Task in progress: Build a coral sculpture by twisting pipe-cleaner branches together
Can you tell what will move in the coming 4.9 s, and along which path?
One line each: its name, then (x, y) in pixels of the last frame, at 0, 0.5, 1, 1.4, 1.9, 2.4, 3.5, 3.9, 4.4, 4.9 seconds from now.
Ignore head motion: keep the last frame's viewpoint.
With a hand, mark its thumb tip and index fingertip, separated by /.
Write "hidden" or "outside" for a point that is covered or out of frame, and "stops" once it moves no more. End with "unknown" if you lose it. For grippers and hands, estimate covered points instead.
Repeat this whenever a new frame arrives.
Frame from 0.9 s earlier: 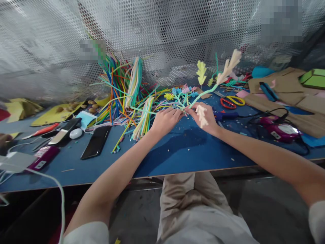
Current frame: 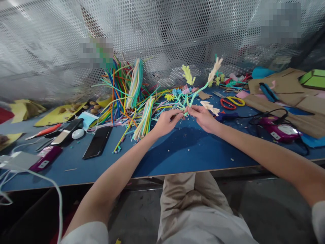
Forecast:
green pipe-cleaner coral branch with peach and yellow tips: (201, 89) (200, 88) (198, 82) (199, 86) (200, 88) (202, 87) (192, 83) (200, 84) (197, 82) (199, 84)
left hand: (184, 115)/(184, 118) (188, 117)/(188, 123) (184, 115)/(184, 118) (185, 116)/(183, 115) (189, 119)/(189, 123) (185, 115)/(182, 117) (187, 117)/(187, 121) (185, 117)/(186, 115) (184, 117)/(184, 117) (183, 115)/(184, 117)
right hand: (187, 108)/(186, 114) (189, 110)/(188, 115) (186, 113)/(185, 112) (184, 111)/(186, 114) (188, 116)/(186, 118) (183, 113)/(186, 115) (185, 113)/(184, 115) (185, 110)/(186, 114) stops

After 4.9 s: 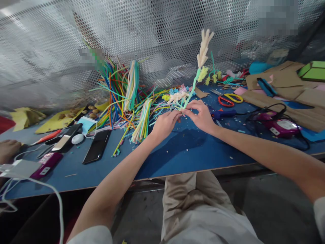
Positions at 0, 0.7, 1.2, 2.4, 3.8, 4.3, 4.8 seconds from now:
green pipe-cleaner coral branch with peach and yellow tips: (194, 83) (197, 81) (186, 83) (187, 83) (204, 92) (200, 93) (186, 85)
left hand: (180, 115)/(181, 117) (183, 114)/(185, 122) (183, 116)/(183, 121) (183, 118)/(182, 124) (179, 114)/(180, 116) (183, 113)/(181, 119) (186, 117)/(185, 121)

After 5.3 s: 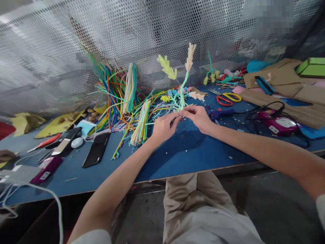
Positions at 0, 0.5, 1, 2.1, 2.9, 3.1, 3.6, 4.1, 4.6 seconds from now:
green pipe-cleaner coral branch with peach and yellow tips: (183, 83) (193, 84) (193, 84) (187, 81) (184, 82) (180, 86) (192, 83) (207, 91) (201, 90)
right hand: (179, 112)/(180, 114) (180, 112)/(183, 116) (180, 112)/(181, 117) (180, 112)/(180, 117) (179, 114)/(183, 115) (179, 114)/(185, 115) stops

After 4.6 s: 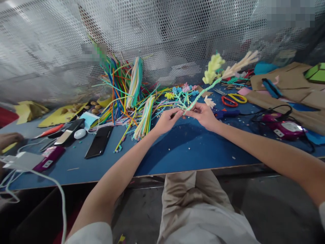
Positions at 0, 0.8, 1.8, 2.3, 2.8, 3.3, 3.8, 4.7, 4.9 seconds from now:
green pipe-cleaner coral branch with peach and yellow tips: (208, 88) (194, 94) (206, 108) (209, 101) (208, 97) (211, 99) (210, 103) (212, 98) (212, 97)
left hand: (184, 112)/(184, 118) (171, 108)/(173, 106) (184, 116)/(185, 116) (185, 118)/(184, 121) (184, 116)/(186, 118) (184, 116)/(186, 116) (183, 113)/(184, 120) (182, 113)/(182, 112) (186, 118)/(184, 118)
right hand: (184, 114)/(190, 114) (183, 137)/(180, 138) (195, 115)/(185, 113) (194, 113)/(186, 115) (192, 112)/(183, 111) (190, 115)/(186, 115) (191, 115)/(187, 116) (191, 114)/(188, 114) (192, 108)/(189, 109)

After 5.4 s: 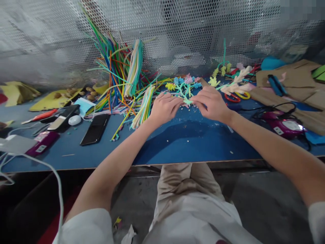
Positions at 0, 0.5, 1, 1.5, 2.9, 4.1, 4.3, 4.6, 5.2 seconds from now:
green pipe-cleaner coral branch with peach and yellow tips: (217, 88) (219, 86) (217, 86) (218, 86) (217, 86) (155, 75) (156, 76) (142, 91) (140, 95)
left hand: (182, 104)/(182, 104) (182, 104)/(181, 105) (184, 107)/(182, 109) (183, 107)/(182, 109) (187, 110)/(180, 111) (177, 95)/(177, 99) (177, 97)/(175, 99) (175, 96)/(174, 98) (170, 92)/(167, 93)
right hand: (193, 103)/(189, 104) (193, 103)/(190, 104) (191, 105)/(188, 106) (192, 102)/(189, 104) (192, 103)/(189, 104) (194, 101)/(194, 101) (202, 97)/(203, 98) (211, 92)/(212, 92) (225, 97)/(233, 97)

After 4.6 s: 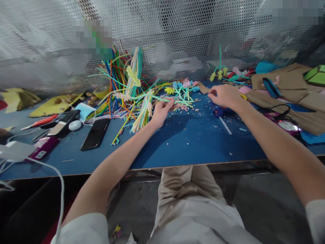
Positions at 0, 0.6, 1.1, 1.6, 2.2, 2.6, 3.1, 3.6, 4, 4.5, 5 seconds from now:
green pipe-cleaner coral branch with peach and yellow tips: (142, 96) (140, 100) (141, 98) (136, 98) (142, 104) (142, 103) (139, 102) (140, 106) (138, 101) (141, 98) (151, 106)
scissors with red and yellow handles: (241, 98) (229, 96) (229, 96) (217, 94) (200, 107) (198, 108) (197, 107) (196, 107) (200, 96) (214, 97) (230, 98)
left hand: (174, 100)/(174, 101) (169, 96)/(167, 97) (166, 93)/(166, 98) (163, 93)/(161, 94) (175, 100)/(175, 100) (176, 101)/(175, 101) (177, 100)/(176, 102) (176, 101)/(175, 101) (174, 98)/(172, 99) (175, 100)/(175, 100) (183, 106)/(182, 106)
right hand: (209, 96)/(210, 95) (223, 100)/(230, 100) (226, 100)/(235, 98) (206, 99)/(213, 98) (192, 113)/(200, 112) (190, 114)/(197, 112) (190, 114)/(196, 110) (188, 114)/(198, 111) (194, 101)/(203, 102) unknown

